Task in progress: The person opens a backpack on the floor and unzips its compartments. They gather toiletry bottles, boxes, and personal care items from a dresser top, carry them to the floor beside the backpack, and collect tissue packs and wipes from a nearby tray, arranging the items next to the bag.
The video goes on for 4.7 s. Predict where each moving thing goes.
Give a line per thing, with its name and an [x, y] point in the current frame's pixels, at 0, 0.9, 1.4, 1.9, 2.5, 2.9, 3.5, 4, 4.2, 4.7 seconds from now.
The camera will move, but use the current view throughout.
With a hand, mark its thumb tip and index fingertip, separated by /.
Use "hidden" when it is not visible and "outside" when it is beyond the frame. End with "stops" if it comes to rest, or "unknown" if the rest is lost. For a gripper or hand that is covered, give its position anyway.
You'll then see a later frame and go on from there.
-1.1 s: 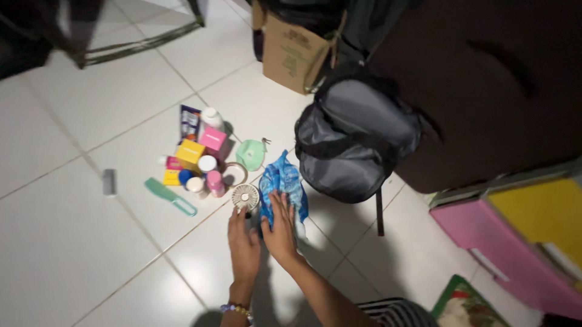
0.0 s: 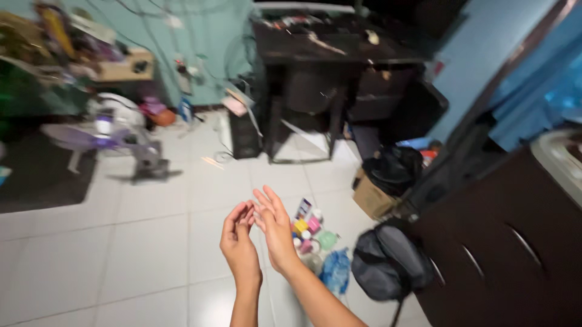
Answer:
white and pink plastic bag: hidden outside outside outside outside outside outside outside outside [8, 176]
left hand: [242, 218]/[245, 204] outside outside outside outside outside outside outside outside outside
right hand: [265, 210]/[265, 189] [13, 205]/[16, 180] outside outside outside outside outside outside outside outside

